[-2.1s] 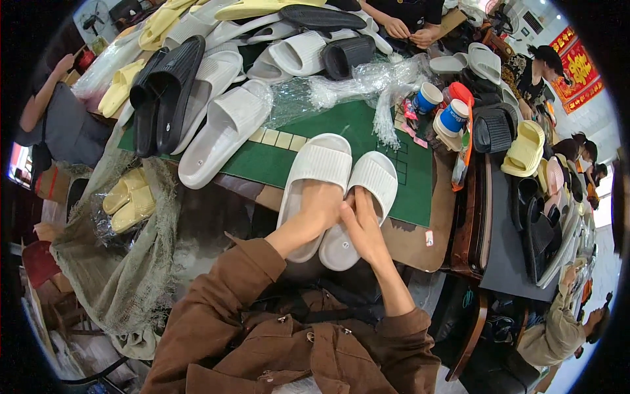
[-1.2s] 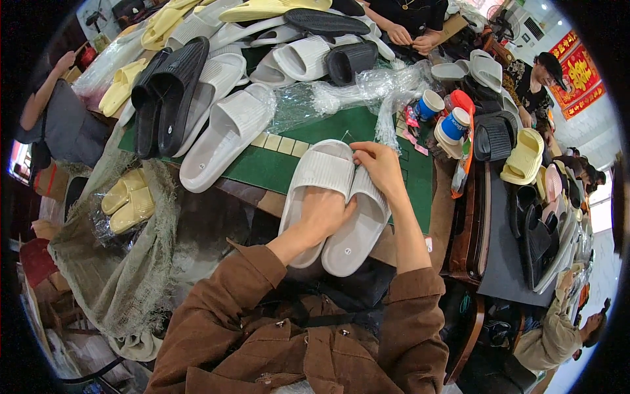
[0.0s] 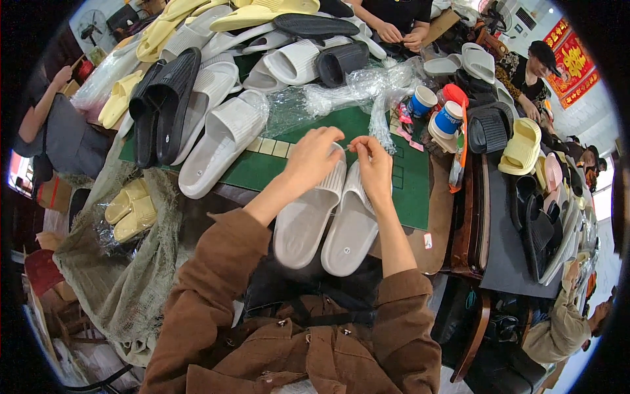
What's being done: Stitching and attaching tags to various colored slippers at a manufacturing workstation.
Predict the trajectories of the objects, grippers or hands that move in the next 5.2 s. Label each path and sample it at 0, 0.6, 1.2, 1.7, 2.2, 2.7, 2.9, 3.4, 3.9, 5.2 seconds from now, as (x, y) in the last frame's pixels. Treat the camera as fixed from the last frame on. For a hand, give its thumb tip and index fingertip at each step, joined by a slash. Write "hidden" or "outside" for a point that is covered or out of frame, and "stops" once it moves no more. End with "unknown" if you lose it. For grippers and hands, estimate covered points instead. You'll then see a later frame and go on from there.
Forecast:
thin clear plastic tag fastener: (348, 148) (356, 149) (356, 147) (361, 149) (361, 148) (363, 149) (361, 145) stops
left hand: (343, 145)/(336, 141) (351, 149)/(350, 149) (351, 150)/(349, 148) (353, 152)/(350, 150) (352, 151)/(350, 150) (353, 153)/(353, 152) (350, 148)/(352, 146) (348, 143)/(349, 141) (348, 144)/(347, 142) (355, 145)/(355, 147)
right hand: (361, 144)/(356, 143) (368, 145)/(363, 141) (361, 147)/(359, 142) (368, 146)/(368, 141) (366, 146)/(369, 140) (372, 144)/(372, 141) (371, 147)/(369, 144) (359, 150)/(356, 147) (361, 149)/(360, 144) (368, 143)/(366, 142)

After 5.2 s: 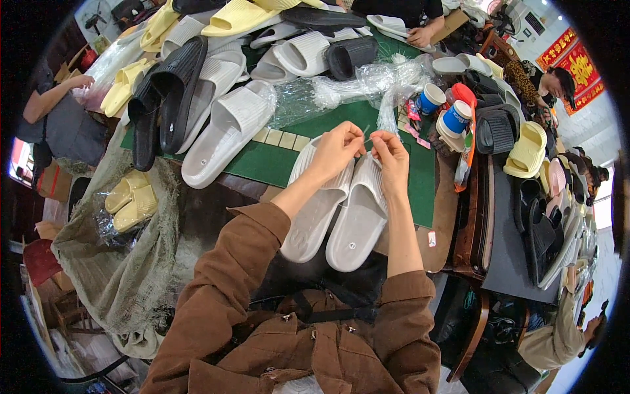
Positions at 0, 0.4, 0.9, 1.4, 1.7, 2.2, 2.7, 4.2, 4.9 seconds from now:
thin clear plastic tag fastener: (367, 137) (368, 140) (369, 137) (376, 148) (380, 143) (379, 150) (373, 141) (371, 146) (372, 148)
left hand: (361, 139)/(361, 142) (367, 145)/(368, 145) (364, 142)/(362, 141) (370, 150)/(369, 149) (370, 150)/(369, 148) (371, 155)/(370, 153) (367, 144)/(366, 146) stops
right hand: (375, 138)/(373, 137) (372, 139)/(369, 138) (373, 138)/(371, 139) (378, 138)/(374, 140) (396, 137)/(392, 140) (393, 137)/(390, 139) (377, 139)/(376, 141) (376, 138)/(375, 141) (376, 141)/(371, 144)

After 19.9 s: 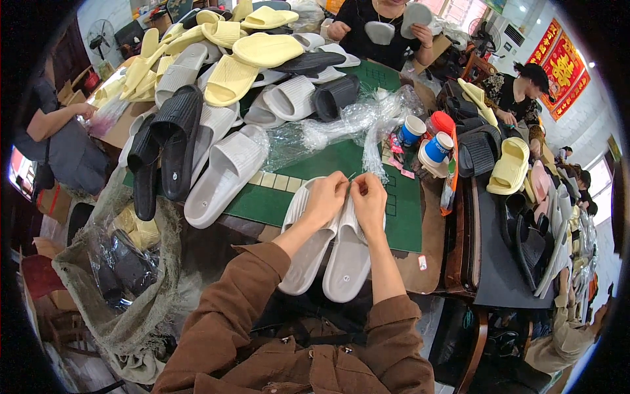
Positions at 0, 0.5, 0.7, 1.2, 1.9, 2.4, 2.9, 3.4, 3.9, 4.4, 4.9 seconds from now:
right hand: (355, 185)/(358, 184) (358, 183)/(362, 184) (355, 184)/(357, 184) (356, 186)/(358, 187) (354, 186)/(357, 186) (355, 186)/(359, 187) (360, 181)/(363, 183) (355, 186)/(358, 186) (353, 187)/(356, 188) (370, 177)/(370, 170) (380, 175)/(377, 168)

